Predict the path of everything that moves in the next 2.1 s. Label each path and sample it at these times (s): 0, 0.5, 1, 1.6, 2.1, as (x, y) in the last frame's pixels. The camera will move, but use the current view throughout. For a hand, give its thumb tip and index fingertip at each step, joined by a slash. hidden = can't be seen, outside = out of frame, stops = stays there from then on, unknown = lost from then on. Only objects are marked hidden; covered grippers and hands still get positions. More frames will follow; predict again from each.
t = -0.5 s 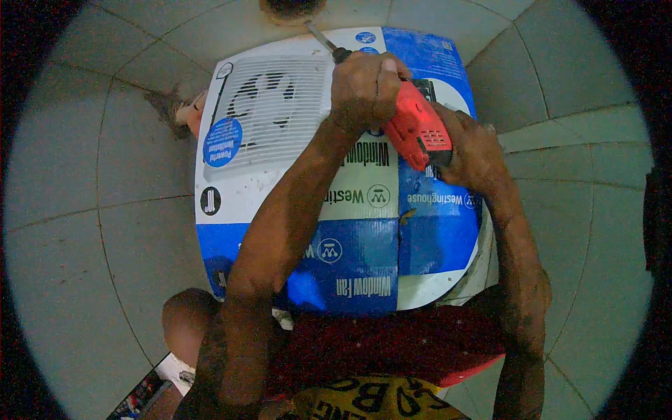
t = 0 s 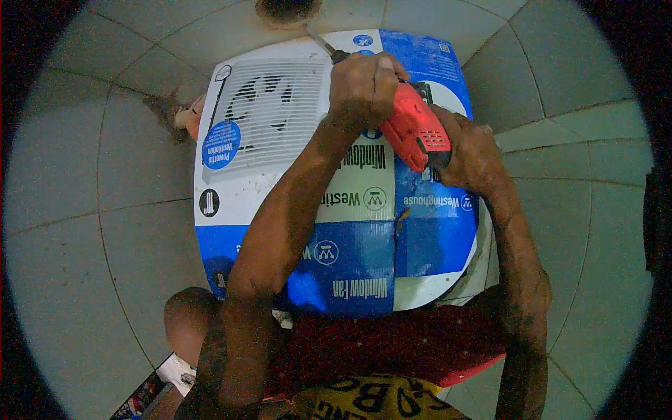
left hand: (395, 68)/(394, 76) (396, 68)/(394, 75) (400, 65)/(405, 77) (408, 73)/(404, 80) (410, 73)/(402, 73)

